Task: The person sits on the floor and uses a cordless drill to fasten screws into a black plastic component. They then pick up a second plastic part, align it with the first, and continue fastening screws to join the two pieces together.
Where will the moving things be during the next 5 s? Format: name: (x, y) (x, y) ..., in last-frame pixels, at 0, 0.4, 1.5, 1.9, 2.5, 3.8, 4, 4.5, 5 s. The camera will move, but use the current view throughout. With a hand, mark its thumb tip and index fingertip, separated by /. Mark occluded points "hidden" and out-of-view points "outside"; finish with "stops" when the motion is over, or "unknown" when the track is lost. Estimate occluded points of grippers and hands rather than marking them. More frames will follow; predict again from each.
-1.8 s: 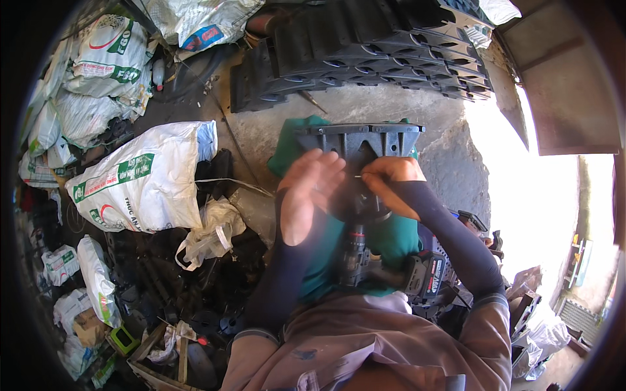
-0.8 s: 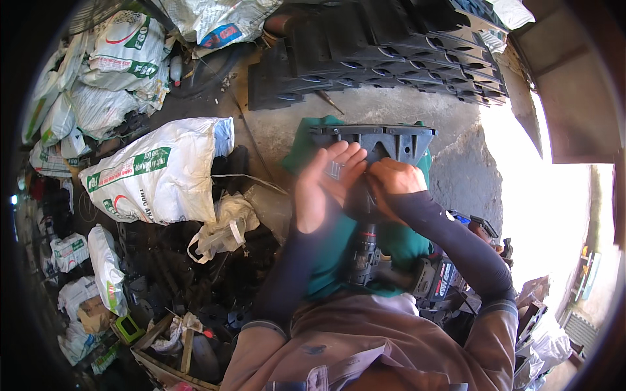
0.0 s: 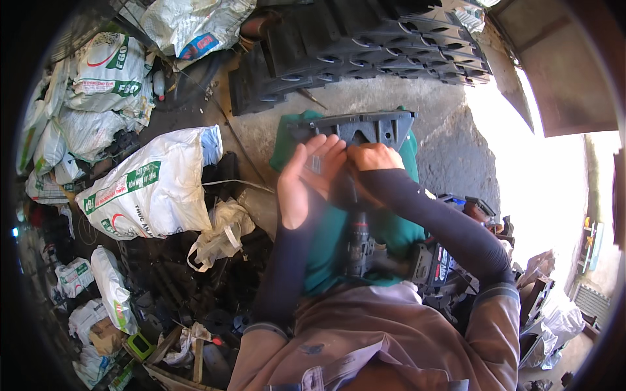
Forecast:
black triangular plastic component: (358, 140) (358, 141) (358, 148) (357, 150) (358, 151) (351, 152) stops
right hand: (352, 170)/(359, 168) (338, 184)/(328, 169) (344, 199)/(349, 195) (344, 203)/(346, 199) (336, 200)/(335, 194) (321, 197)/(315, 180) (320, 209)/(312, 190) (316, 228)/(318, 221) (312, 224)/(306, 212)

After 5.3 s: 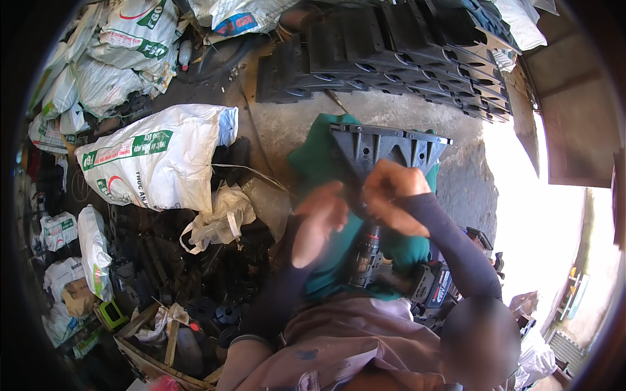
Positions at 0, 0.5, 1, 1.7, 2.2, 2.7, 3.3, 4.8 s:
left hand: (330, 197)/(339, 183) (347, 187)/(347, 174) (346, 187)/(350, 178) (342, 183)/(346, 183) (293, 169)/(330, 171) (287, 187)/(329, 178) (329, 163)/(339, 156) (334, 150)/(330, 154)
right hand: (368, 199)/(367, 188) (370, 187)/(364, 181) (360, 183)/(353, 177) (351, 186)/(352, 176) (349, 200)/(349, 185) (326, 211)/(321, 203) (350, 162)/(345, 152) (392, 182)/(394, 166)

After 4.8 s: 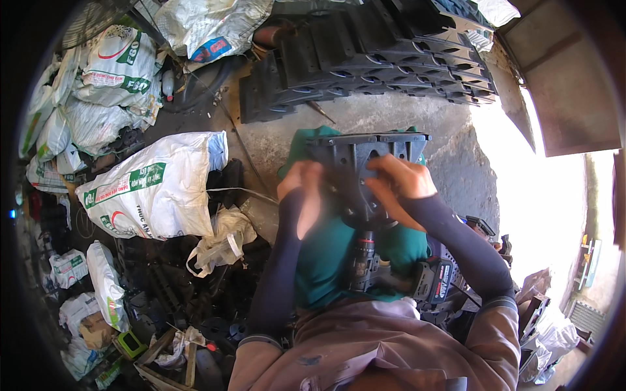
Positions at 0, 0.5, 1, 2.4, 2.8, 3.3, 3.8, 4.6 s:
cordless drill: (369, 269) (369, 269) (369, 269) (369, 269) (369, 269) (369, 269) (369, 273) (483, 211)
left hand: (314, 163)/(313, 167) (305, 167)/(309, 170) (285, 191)/(326, 165) (364, 207)/(369, 189) (371, 211)/(378, 195) (366, 201)/(370, 188) (394, 163)/(397, 153) (396, 166)/(396, 160)
right hand: (372, 187)/(372, 172) (382, 268)/(379, 259) (344, 215)/(345, 205) (401, 163)/(403, 159) (399, 159)/(407, 165) (391, 238)/(399, 228) (379, 288)/(379, 251) (468, 244)/(476, 212)

